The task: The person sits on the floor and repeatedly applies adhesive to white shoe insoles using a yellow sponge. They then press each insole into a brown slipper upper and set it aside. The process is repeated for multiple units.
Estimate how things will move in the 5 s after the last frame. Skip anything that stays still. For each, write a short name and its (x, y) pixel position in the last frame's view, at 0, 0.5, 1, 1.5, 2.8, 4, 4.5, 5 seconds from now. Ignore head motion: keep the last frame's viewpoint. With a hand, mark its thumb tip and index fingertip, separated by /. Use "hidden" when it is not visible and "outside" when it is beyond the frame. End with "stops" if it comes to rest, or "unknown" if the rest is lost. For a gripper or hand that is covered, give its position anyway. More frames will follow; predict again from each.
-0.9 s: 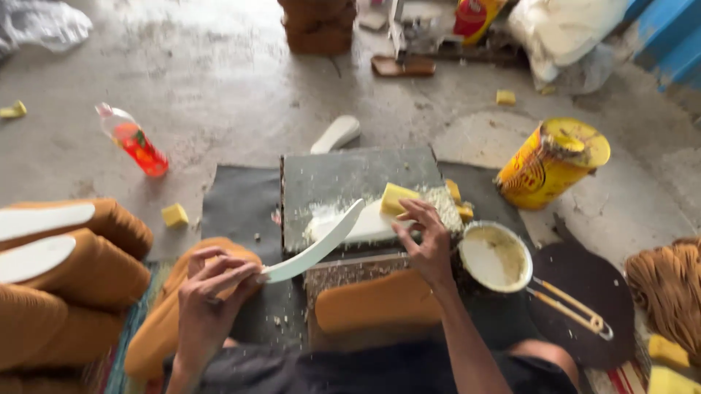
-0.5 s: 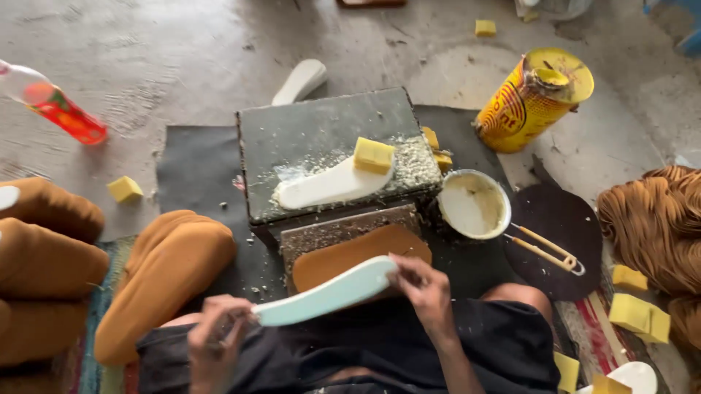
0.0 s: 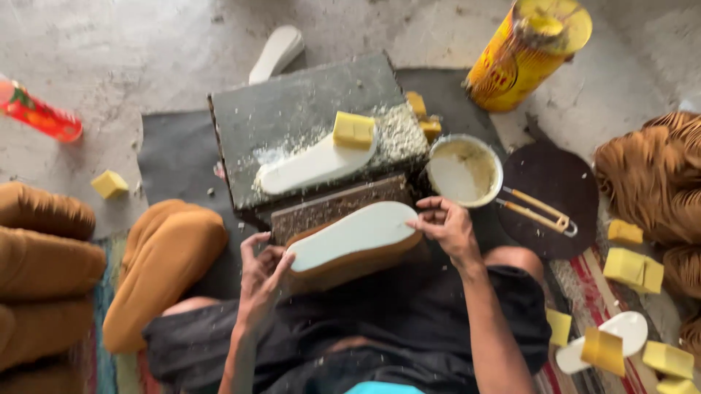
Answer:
brown fabric slipper upper: (164, 279) (164, 279) (164, 279) (164, 279) (174, 253) (368, 237) (362, 229) (355, 239)
left hand: (292, 257)/(271, 237) (304, 252)/(287, 241) (308, 255)/(293, 244) (320, 258)/(329, 231) (171, 255)/(176, 241) (306, 265)/(305, 248) (292, 251)/(290, 239) (294, 260)/(288, 253)
right hand: (411, 224)/(420, 207) (403, 236)/(400, 236) (388, 253)/(377, 234) (392, 253)/(377, 231) (379, 308)/(380, 302) (417, 222)/(421, 212) (409, 219)/(414, 209) (409, 233)/(420, 224)

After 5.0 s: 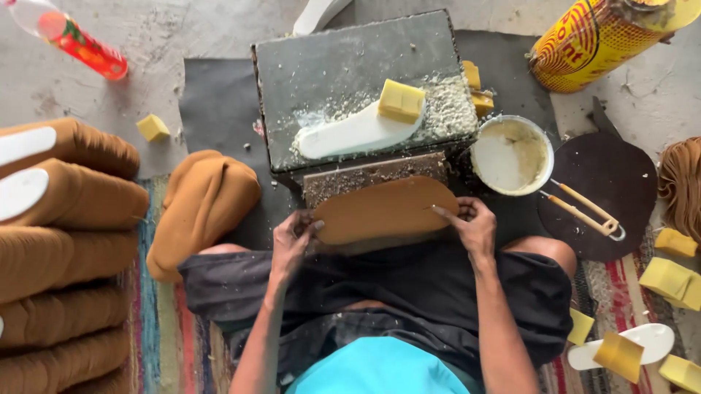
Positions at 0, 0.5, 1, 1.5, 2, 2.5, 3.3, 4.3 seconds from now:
yellow glue sponge: (401, 101) (405, 98) (509, 148) (494, 138) (456, 90) (494, 161) (438, 91) (318, 181)
left hand: (319, 223)/(313, 215) (314, 160)/(317, 151) (302, 161)/(315, 149) (305, 167)/(317, 157) (298, 166)/(313, 153) (298, 172)/(318, 155) (294, 167)/(315, 151) (390, 95)/(404, 68)
right hand: (441, 210)/(453, 202) (410, 117)/(421, 93) (518, 154)/(525, 146) (491, 143)/(501, 122) (446, 108)/(450, 85) (508, 162)/(507, 157) (418, 100)/(408, 88) (324, 196)/(322, 172)

